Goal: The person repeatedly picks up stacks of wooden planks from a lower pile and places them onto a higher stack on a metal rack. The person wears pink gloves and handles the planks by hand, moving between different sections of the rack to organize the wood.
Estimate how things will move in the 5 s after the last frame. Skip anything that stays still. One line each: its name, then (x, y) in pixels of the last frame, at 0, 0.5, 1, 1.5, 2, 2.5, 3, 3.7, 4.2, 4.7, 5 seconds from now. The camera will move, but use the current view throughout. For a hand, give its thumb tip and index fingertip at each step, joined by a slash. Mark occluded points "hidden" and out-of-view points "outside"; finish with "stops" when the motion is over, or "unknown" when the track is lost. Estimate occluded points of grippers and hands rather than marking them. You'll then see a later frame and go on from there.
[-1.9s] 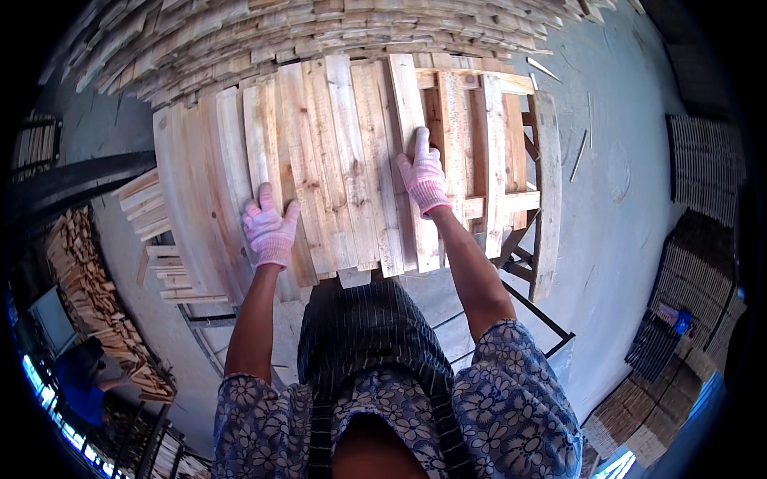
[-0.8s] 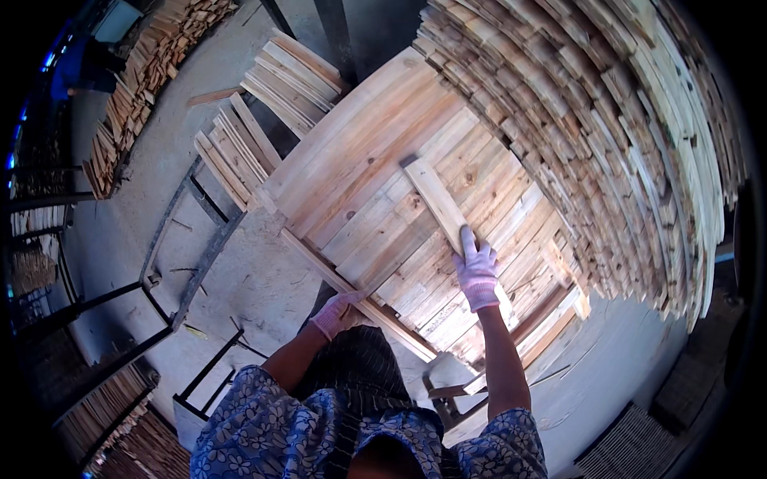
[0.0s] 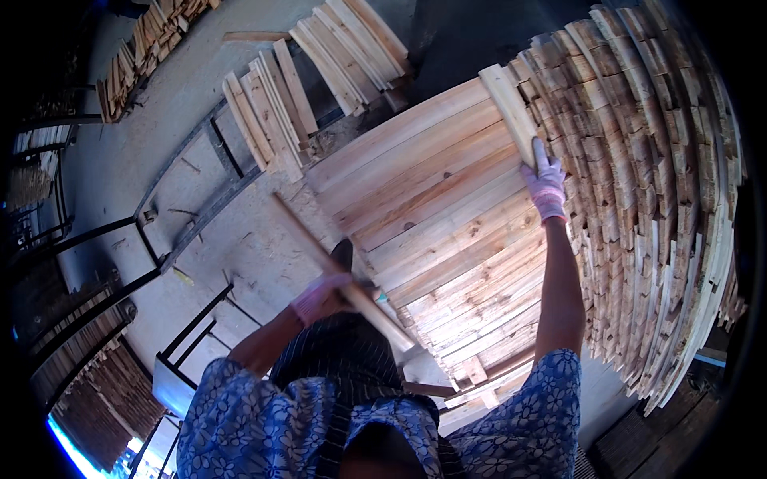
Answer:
pale wide wooden plank: (523, 132) (551, 187) stops
orange-brown wooden plank: (339, 273) (339, 287) (382, 304) (385, 302) (416, 340) (359, 299) (393, 211) hidden hidden hidden hidden
left hand: (350, 284)/(359, 281) (352, 291)/(360, 290) (395, 308)/(400, 301) (390, 296)/(395, 293) (420, 335)/(425, 334) (379, 341)/(389, 332) (331, 167)/(318, 155) (250, 148)/(253, 154) (257, 121)/(264, 132) (256, 118)/(266, 127) (243, 117)/(244, 124)
right hand: (526, 170)/(538, 140) (502, 278)/(520, 258) (487, 316)/(508, 310) (474, 342)/(494, 332) (465, 348)/(491, 335) (388, 379)/(403, 343) (420, 287)/(434, 259) (283, 124)/(294, 112) (321, 105)/(327, 99) (290, 104)/(291, 117) (273, 110)/(283, 122)

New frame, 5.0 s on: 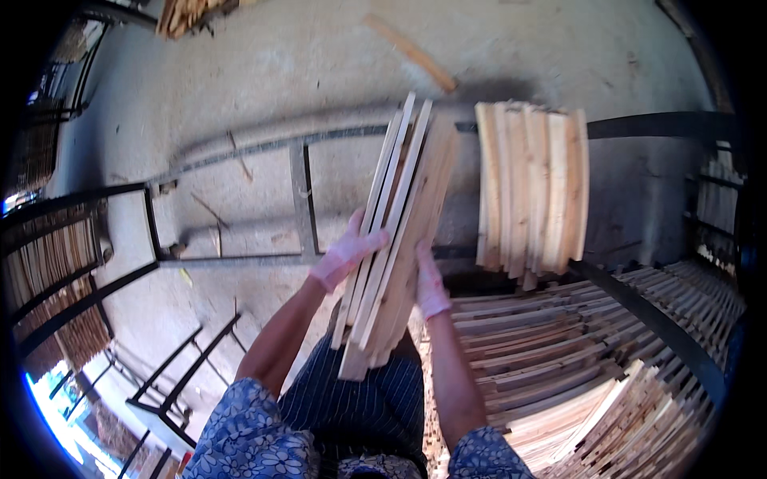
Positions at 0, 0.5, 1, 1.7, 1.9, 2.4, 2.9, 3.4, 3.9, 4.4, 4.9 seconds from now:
bundle of pale wooden planks: (395, 237) (539, 457) (527, 470) (530, 438) (534, 443) (530, 457) (530, 457) (530, 457) (533, 440) outside outside
left hand: (383, 237)/(361, 213) outside/(545, 408) (522, 471)/(548, 437) (505, 445)/(536, 431) (506, 451)/(535, 437) outside outside/(495, 475) outside (491, 454)/(523, 444) outside outside
right hand: (422, 243)/(411, 240) (533, 470)/(530, 433) (536, 472)/(537, 463) (485, 475)/(496, 478) outside outside outside (477, 477)/(489, 478) (491, 471)/(503, 468) (485, 473)/(483, 469) outside

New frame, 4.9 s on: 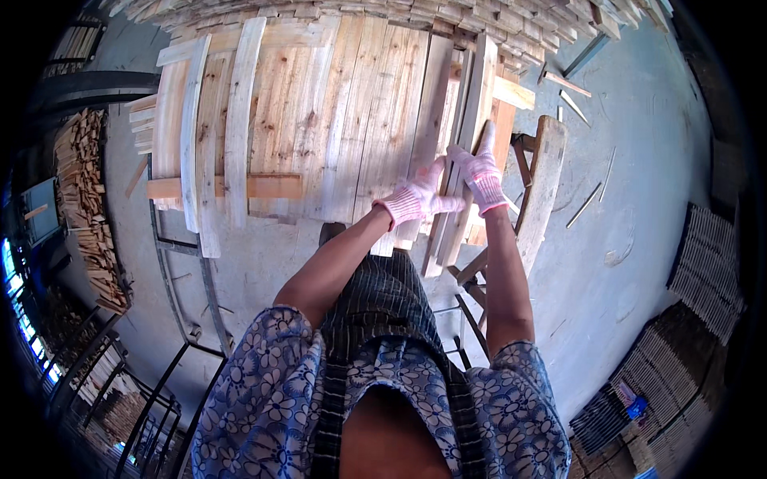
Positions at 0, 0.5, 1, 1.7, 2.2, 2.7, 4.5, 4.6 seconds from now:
bundle of pale wooden planks: (461, 156) (473, 153) (445, 133) (478, 137) (478, 137) (478, 137) (473, 161) (481, 160)
long pale wooden slat: (404, 144) (404, 144) (380, 144) (337, 129) stops
left hand: (451, 199)/(435, 154) (385, 258)/(369, 247) (360, 278)/(366, 271) (257, 150)/(233, 127) (202, 157)/(185, 133) (220, 177)/(197, 151) (471, 178)/(456, 158) (472, 177)/(454, 156)
right hand: (452, 146)/(489, 126) (451, 148)/(490, 133) (412, 134)/(447, 115) (390, 140)/(412, 117) (424, 125)/(445, 111) (423, 119)/(455, 120) (477, 137)/(508, 131) (477, 140)/(513, 134)

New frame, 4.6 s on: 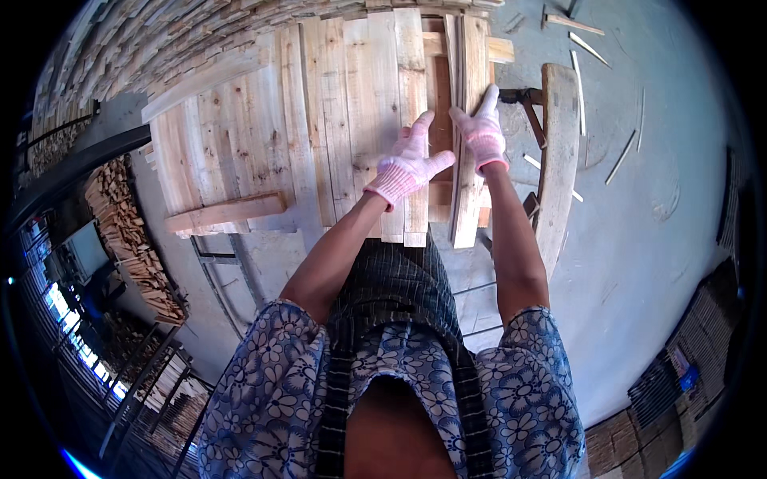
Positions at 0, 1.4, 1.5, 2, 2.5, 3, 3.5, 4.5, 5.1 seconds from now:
bundle of tan wooden planks: (163, 163) (163, 163) (163, 163) (163, 163) (163, 163) (170, 156) (167, 160) (149, 226) (182, 179)
left hand: (451, 155)/(434, 133) (254, 282)/(262, 263) (239, 281)/(248, 267) (196, 260)/(203, 254) (182, 193)/(188, 188) (181, 143)/(197, 145) (180, 159)/(191, 161) (165, 259)/(170, 249) (208, 186)/(194, 177)
right hand: (452, 110)/(498, 92) (264, 191)/(259, 169) (239, 202)/(233, 180) (144, 192)/(145, 181) (167, 143)/(170, 133) (167, 137)/(181, 126) (164, 159)/(186, 147) (149, 260)/(163, 229) (202, 182)/(225, 145)

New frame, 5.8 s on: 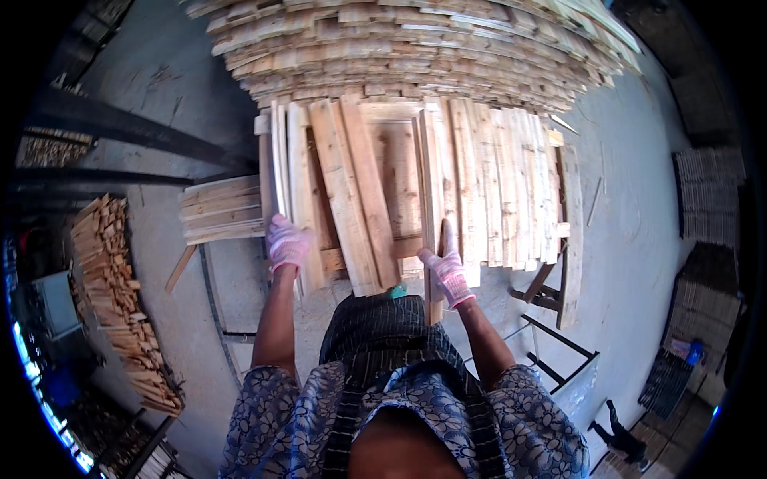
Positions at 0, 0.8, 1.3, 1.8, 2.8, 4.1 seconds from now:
bundle of tan wooden planks: (330, 194) (309, 202) (319, 199) stops
narrow light wooden planks: (434, 210) (550, 190) (517, 178) (423, 188) hidden (487, 163)
yellowish wooden planks: hidden hidden (392, 186) (391, 188) (411, 183) (387, 177)
left hand: (306, 230)/(279, 221) (340, 255)/(312, 237) (419, 214)/(384, 209) (406, 205)/(378, 197) (430, 218)/(394, 193) (403, 216)/(380, 195)
right hand: (420, 252)/(446, 224) (536, 217)/(548, 198) (509, 221)/(516, 198) (424, 221)/(427, 194) (527, 200)/(527, 188) (511, 178)/(483, 162)

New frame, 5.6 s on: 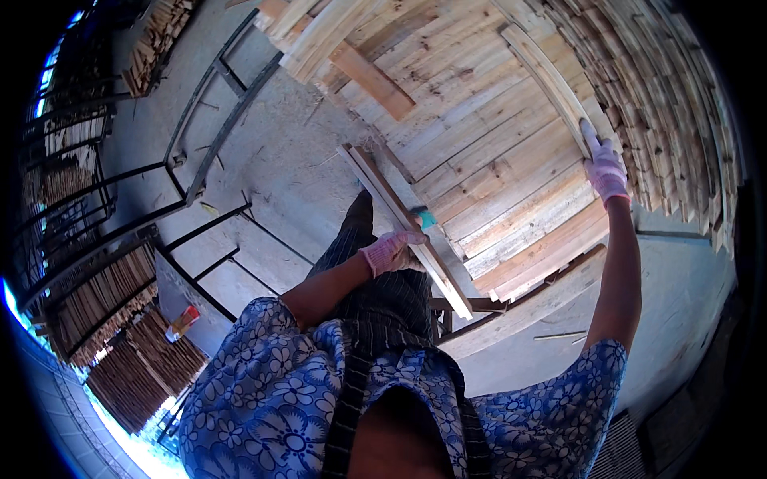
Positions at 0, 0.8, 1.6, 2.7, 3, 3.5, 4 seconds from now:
narrow light wooden planks: (563, 102) (565, 123) (565, 123) hidden hidden hidden hidden
yellowish wooden planks: (405, 230) (466, 198) (473, 175) hidden hidden hidden hidden
left hand: (421, 239)/(426, 230) (453, 264)/(473, 247) (324, 184)/(331, 182) (231, 105)/(240, 113) (238, 65)/(245, 74) (250, 35)/(254, 43) (281, 31)/(294, 39)
right hand: (592, 164)/(583, 123) (474, 270)/(493, 232) (481, 234)/(491, 197) (252, 89)/(262, 79) (236, 47)/(245, 41) (322, 6)/(335, 6) outside

